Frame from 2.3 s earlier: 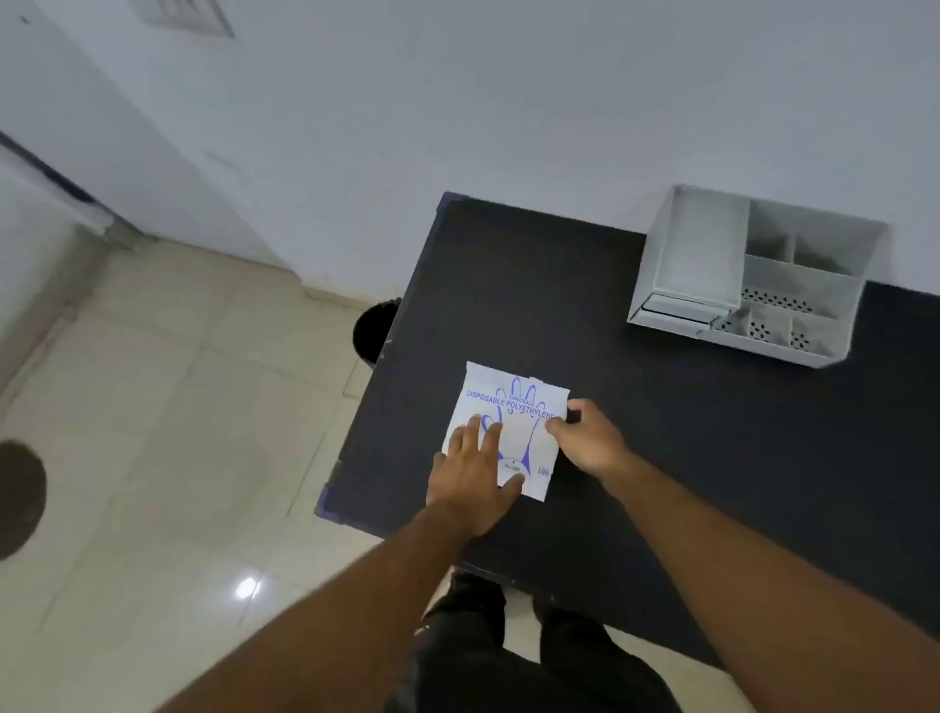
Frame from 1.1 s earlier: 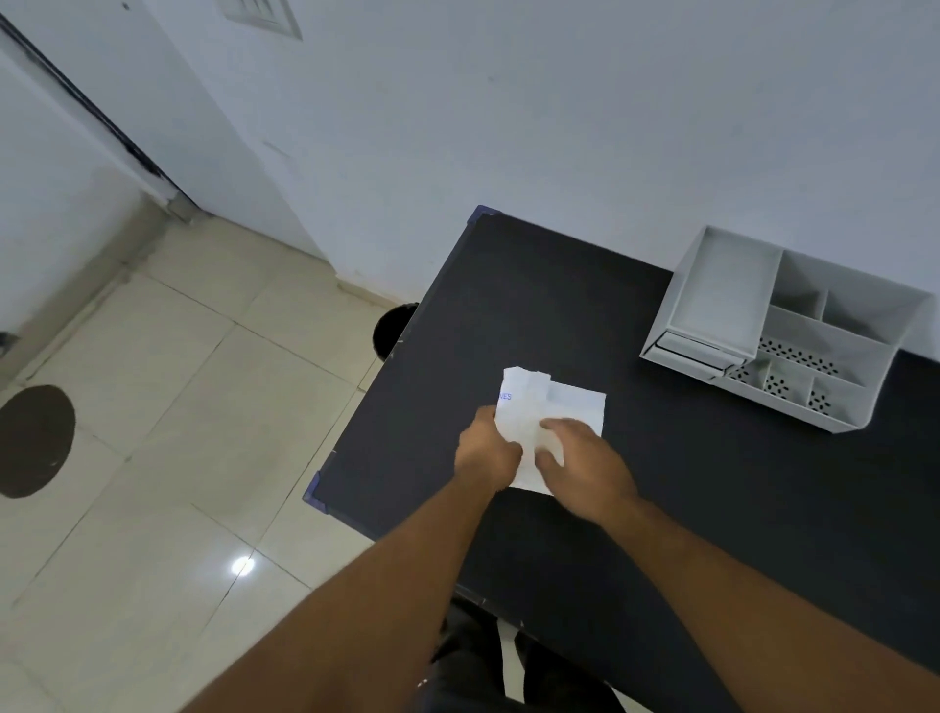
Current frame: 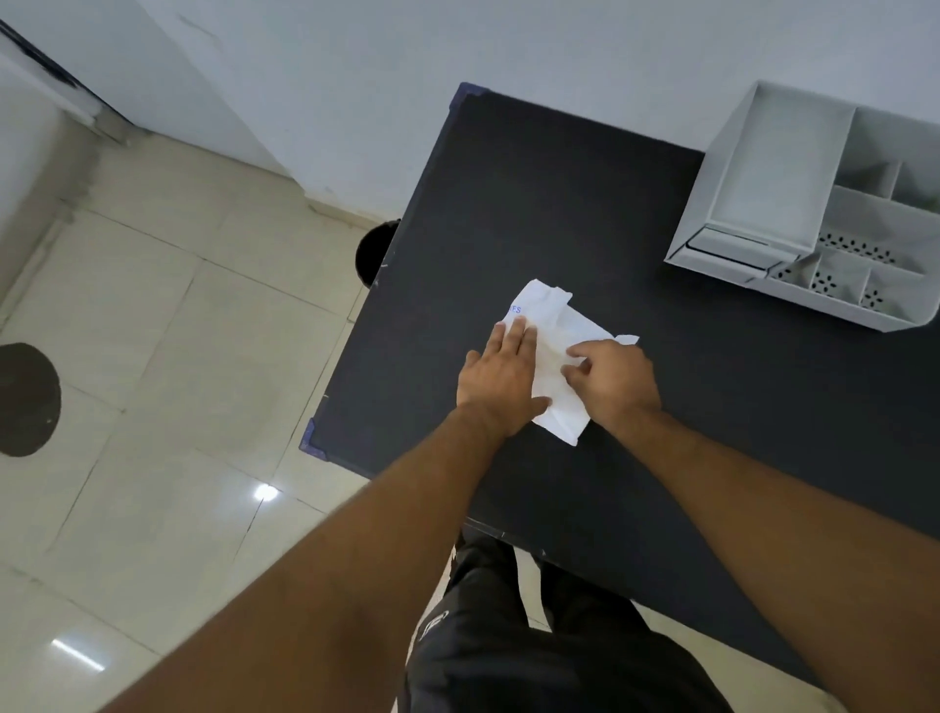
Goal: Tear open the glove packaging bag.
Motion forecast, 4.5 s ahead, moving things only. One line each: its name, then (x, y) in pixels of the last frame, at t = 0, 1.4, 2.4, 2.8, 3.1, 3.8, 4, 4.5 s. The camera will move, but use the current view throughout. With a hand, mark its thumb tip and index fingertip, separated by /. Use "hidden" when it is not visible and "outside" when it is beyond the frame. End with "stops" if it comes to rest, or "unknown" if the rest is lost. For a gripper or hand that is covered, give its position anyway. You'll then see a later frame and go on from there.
white glove packaging bag with blue print: (561, 360) (557, 358) (539, 329) (529, 313) (558, 239) (575, 339) (578, 340) (557, 314)
left hand: (546, 396)/(524, 322) (573, 396)/(535, 328) (446, 311)/(464, 336) (446, 271)/(475, 283) (528, 229)/(541, 245) (520, 341)/(473, 313) (512, 320)/(483, 310) (482, 283)/(479, 284)
right hand: (569, 363)/(572, 350) (572, 353)/(570, 370) (519, 381)/(517, 348) (510, 307)/(513, 300) (570, 207)/(510, 234) (624, 335)/(618, 344) (641, 344)/(654, 342) (613, 356)/(644, 326)

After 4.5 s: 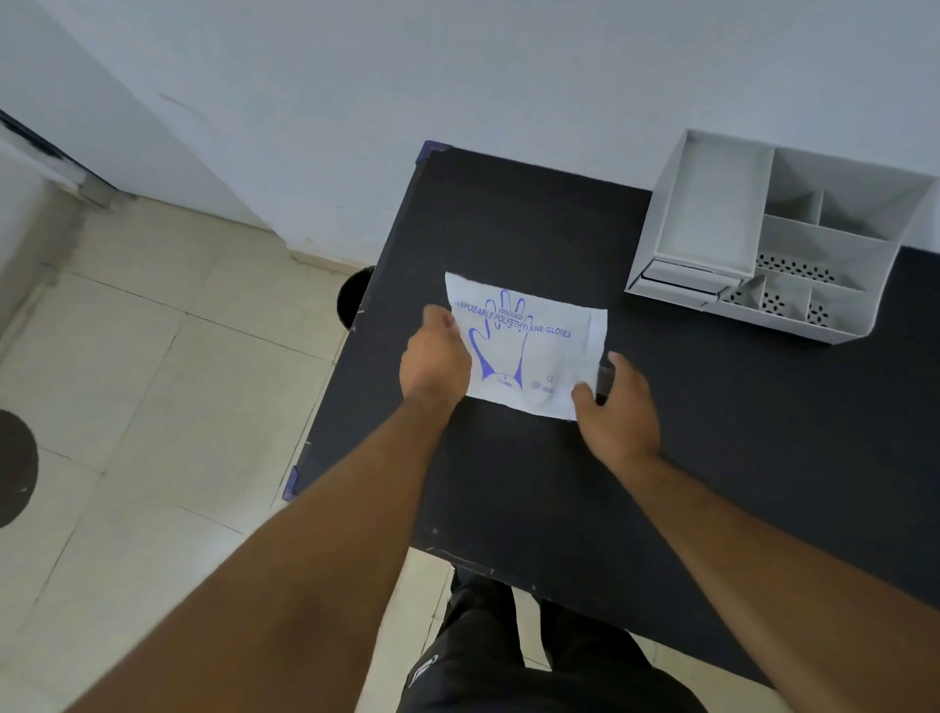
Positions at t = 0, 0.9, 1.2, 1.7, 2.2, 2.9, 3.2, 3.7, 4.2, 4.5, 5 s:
white glove packaging bag with blue print: (526, 348) (538, 317) (524, 322) (523, 312) (592, 294) (519, 368) (499, 370) (467, 362) (470, 363) (487, 359) (508, 338)
left hand: (452, 324)/(450, 324) (490, 277)/(486, 271) (469, 278)/(462, 273) (490, 261)/(487, 258) (569, 236)/(571, 229) (454, 306)/(445, 307) (442, 337)/(425, 301) (525, 388)/(514, 361) (518, 377)/(517, 359) (511, 370)/(504, 351) (533, 406)/(515, 342)
right hand: (583, 384)/(609, 354) (595, 371)/(610, 355) (593, 376)/(606, 349) (582, 377)/(602, 351) (596, 367)/(604, 352) (598, 379)/(600, 359) (585, 380)/(592, 363) (562, 404)/(547, 391) (544, 375)/(546, 382) (567, 371)/(562, 377) (579, 385)/(570, 384)

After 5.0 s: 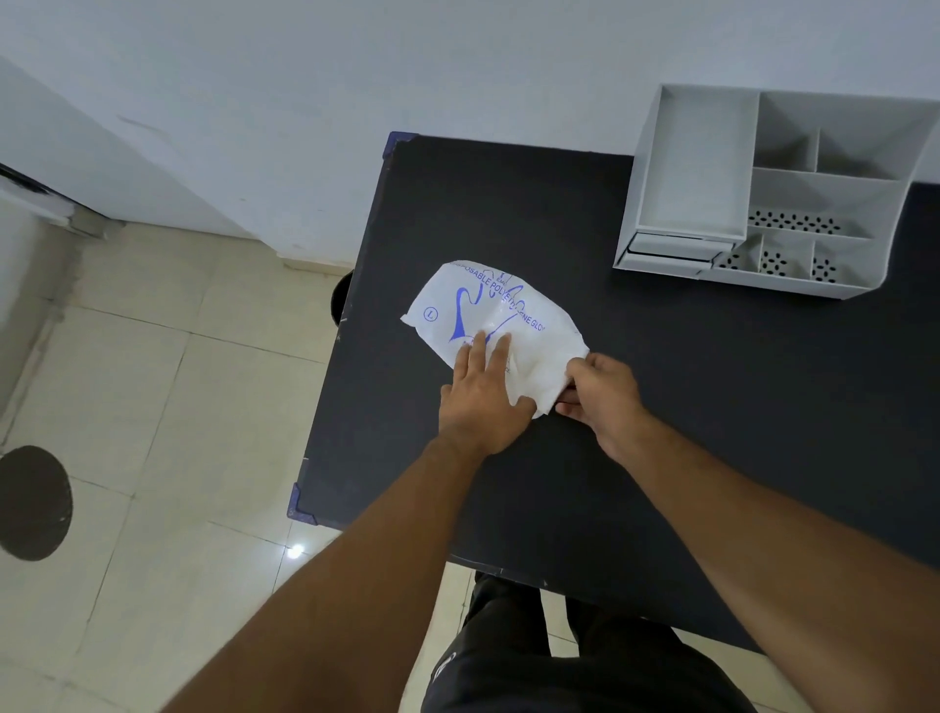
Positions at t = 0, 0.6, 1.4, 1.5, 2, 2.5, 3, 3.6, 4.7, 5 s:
white glove packaging bag with blue print: (493, 332) (483, 338) (497, 394) (498, 387) (488, 326) (480, 320) (471, 320) (469, 305) (446, 324) (427, 331)
left hand: (527, 400)/(502, 334) (489, 353)/(508, 320) (482, 341)/(479, 334) (473, 346)/(470, 333) (511, 354)/(491, 396) (464, 370)/(462, 361) (496, 364)/(481, 378) (486, 352)/(490, 378) (451, 367)/(454, 377) (478, 368)/(475, 324)
right hand: (572, 373)/(562, 373) (556, 353)/(548, 362) (570, 365)/(559, 367) (576, 365)/(561, 365) (564, 356)/(557, 344) (559, 352)/(553, 351) (515, 366)/(539, 344) (520, 356)/(527, 342) (523, 371)/(528, 353) (526, 372)/(524, 355)

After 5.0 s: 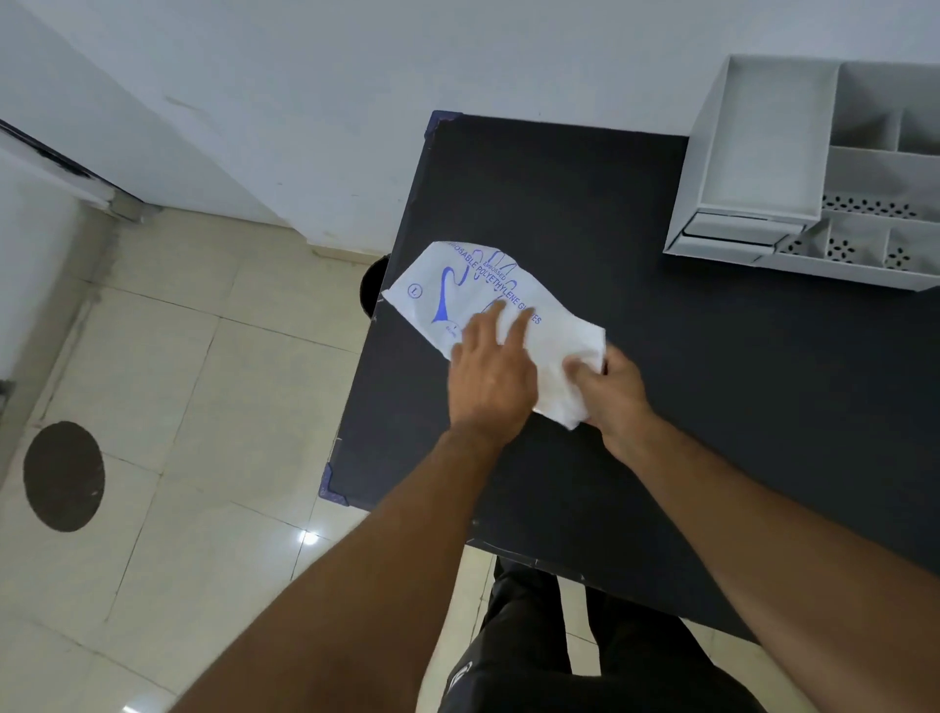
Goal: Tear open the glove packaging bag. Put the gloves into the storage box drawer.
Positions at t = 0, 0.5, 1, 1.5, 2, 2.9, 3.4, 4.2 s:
white glove packaging bag with blue print: (470, 312) (461, 327) (471, 329) stops
folded stack of white plastic gloves: (558, 368) (587, 360) (620, 349) (635, 323) (665, 290) (849, 276) (770, 287) (627, 243)
gray storage box drawer: (736, 229) (736, 229) (736, 229) (736, 229) (736, 229) hidden hidden (774, 211)
left hand: (520, 352)/(519, 306) (559, 349)/(527, 309) (571, 354)/(538, 312) (586, 343)/(549, 308) (639, 307)/(643, 291) (808, 253)/(797, 238) (782, 266)/(743, 254) (619, 229)/(606, 226)
right hand: (569, 359)/(568, 341) (600, 353)/(606, 341) (641, 343)/(646, 334) (665, 322)/(674, 301) (721, 284)/(712, 275) (919, 276)/(912, 235) (834, 287)/(835, 240) (753, 224)/(745, 231)

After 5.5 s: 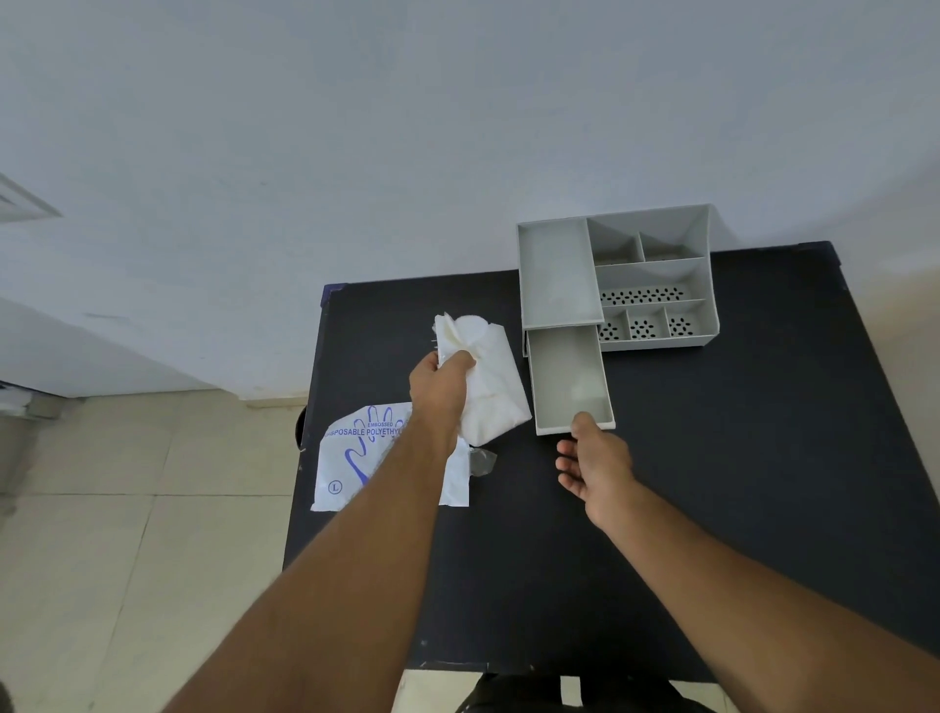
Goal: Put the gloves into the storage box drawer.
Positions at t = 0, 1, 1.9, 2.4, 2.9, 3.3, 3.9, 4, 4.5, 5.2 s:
folded stack of white plastic gloves: (483, 379) (557, 396) (565, 379) (561, 375) (561, 375) (564, 364) (558, 368) (559, 367) (560, 369) (562, 358)
gray storage box drawer: (570, 379) (555, 353) stops
left hand: (466, 360)/(463, 354) (534, 382)/(522, 376) (541, 361)/(533, 334) (540, 357)/(525, 338) (535, 383)/(527, 376) (535, 380)/(531, 383) (544, 372)/(515, 336) (545, 372)/(508, 343) (540, 390)/(539, 388) (550, 408)/(532, 385)
right hand: (575, 425)/(561, 434) (593, 368)/(588, 355) (582, 367)/(594, 361) (582, 376)/(598, 378) (569, 394)/(582, 378) (543, 402)/(549, 393) (533, 387)/(553, 377) (535, 382)/(550, 368) (543, 397)/(548, 361) (548, 384)/(537, 353)

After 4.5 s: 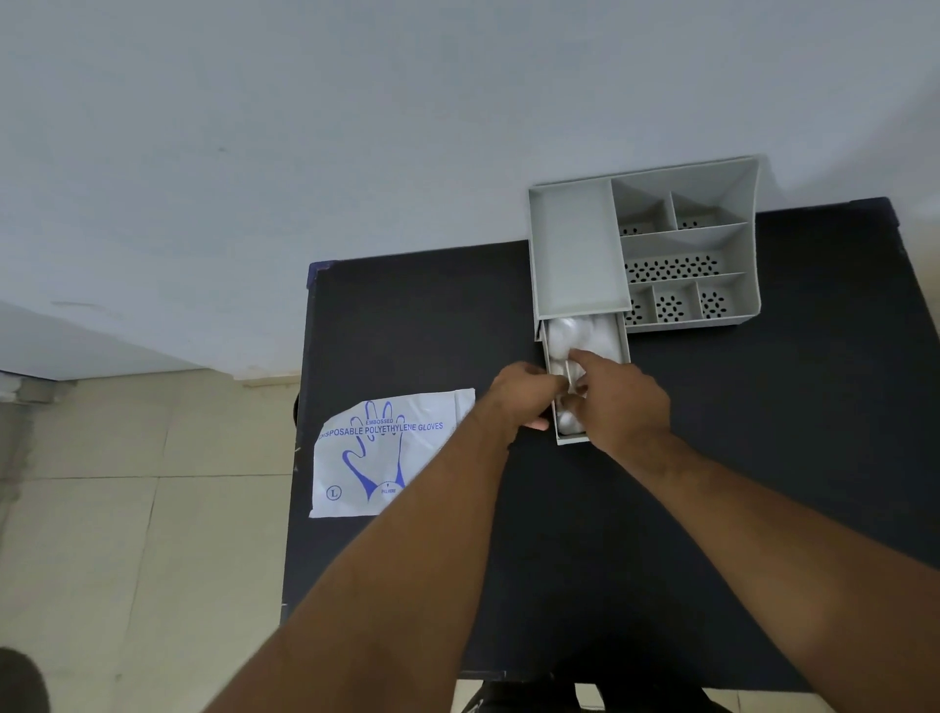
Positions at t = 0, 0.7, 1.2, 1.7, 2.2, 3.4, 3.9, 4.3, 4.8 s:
folded stack of white plastic gloves: (580, 360) (582, 348) (573, 366) (575, 368) (579, 364) (581, 365) (581, 354) (579, 339) (579, 332)
gray storage box drawer: (589, 376) (589, 376) (589, 376) (589, 376) (589, 376) (586, 384) (586, 370) (583, 348) (584, 336)
left hand: (558, 385)/(555, 381) (568, 404)/(547, 376) (551, 390)/(562, 391) (535, 342)/(556, 361) (534, 356)/(557, 359) (555, 380)/(537, 365) (559, 355)/(548, 383) (528, 335)/(544, 357) (548, 343)/(539, 351)
right hand: (562, 392)/(566, 351) (566, 378)/(554, 343) (572, 360)/(565, 330) (567, 356)/(558, 321) (571, 367)/(569, 337) (576, 392)/(612, 334) (600, 375)/(606, 378) (613, 354)/(611, 347) (598, 352)/(611, 337)

